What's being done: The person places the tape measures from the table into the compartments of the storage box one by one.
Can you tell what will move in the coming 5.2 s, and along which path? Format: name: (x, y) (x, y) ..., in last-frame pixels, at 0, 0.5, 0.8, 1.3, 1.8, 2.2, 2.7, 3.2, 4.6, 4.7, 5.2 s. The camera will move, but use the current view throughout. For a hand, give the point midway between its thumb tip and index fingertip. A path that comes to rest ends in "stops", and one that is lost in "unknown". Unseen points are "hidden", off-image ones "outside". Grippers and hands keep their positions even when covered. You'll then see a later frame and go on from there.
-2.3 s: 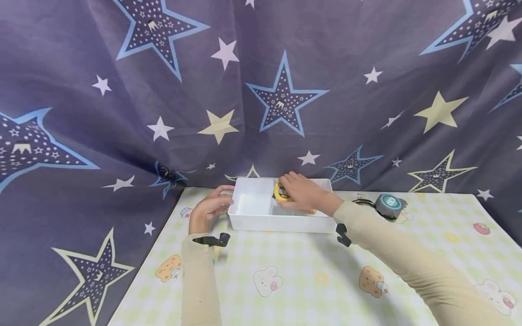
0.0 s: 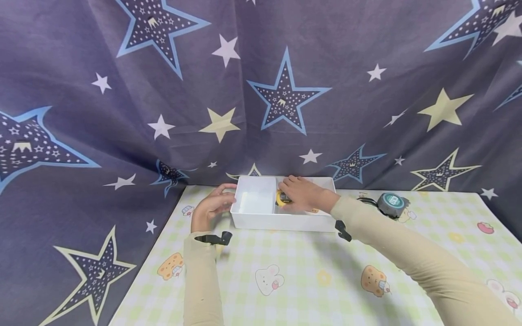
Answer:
right hand: (274, 198) (274, 199) (274, 199) (273, 199) (273, 199) (273, 198) (273, 196) (274, 197) (277, 197) (280, 196) (304, 189)

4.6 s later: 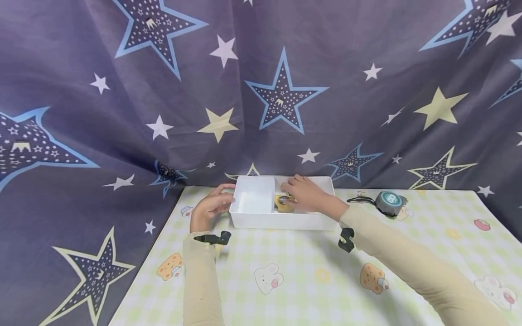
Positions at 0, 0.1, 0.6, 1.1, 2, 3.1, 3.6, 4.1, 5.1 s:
right hand: (276, 197) (279, 196) (303, 189) (349, 182) (377, 194) stops

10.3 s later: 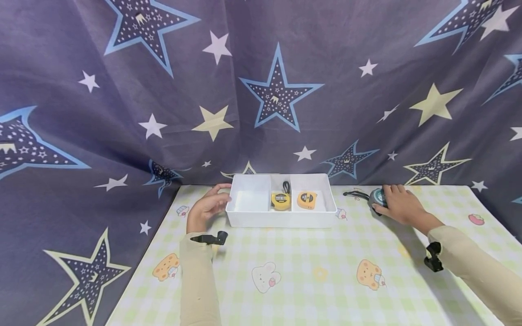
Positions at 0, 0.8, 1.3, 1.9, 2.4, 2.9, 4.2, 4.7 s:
gray and teal tape measure: (379, 198) (377, 199) (376, 192) (361, 181) (346, 176) (338, 174) (317, 174) (310, 170)
right hand: (371, 196) (368, 196) (368, 189) (351, 179) (338, 173) (330, 170) (308, 171) (301, 167)

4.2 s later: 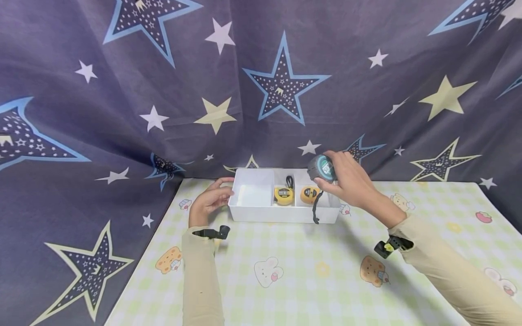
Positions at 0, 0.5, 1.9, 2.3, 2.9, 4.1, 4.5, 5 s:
gray and teal tape measure: (321, 169) (315, 165) (276, 152) (268, 146) (260, 139) (270, 157) (269, 160) (267, 161)
right hand: (313, 166) (305, 163) (268, 151) (262, 143) (253, 138) (261, 155) (260, 158) (258, 160)

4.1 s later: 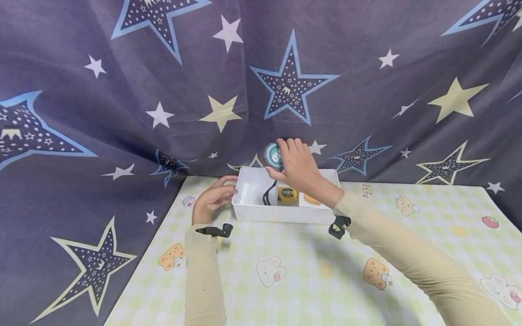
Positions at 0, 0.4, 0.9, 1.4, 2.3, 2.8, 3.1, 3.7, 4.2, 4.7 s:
gray and teal tape measure: (275, 157) (274, 159) (272, 161) (268, 161) (262, 164) (260, 164) (260, 163) (258, 160) (258, 170) (260, 179)
right hand: (266, 154) (265, 158) (263, 159) (260, 160) (255, 163) (253, 163) (253, 162) (250, 159) (250, 169) (252, 179)

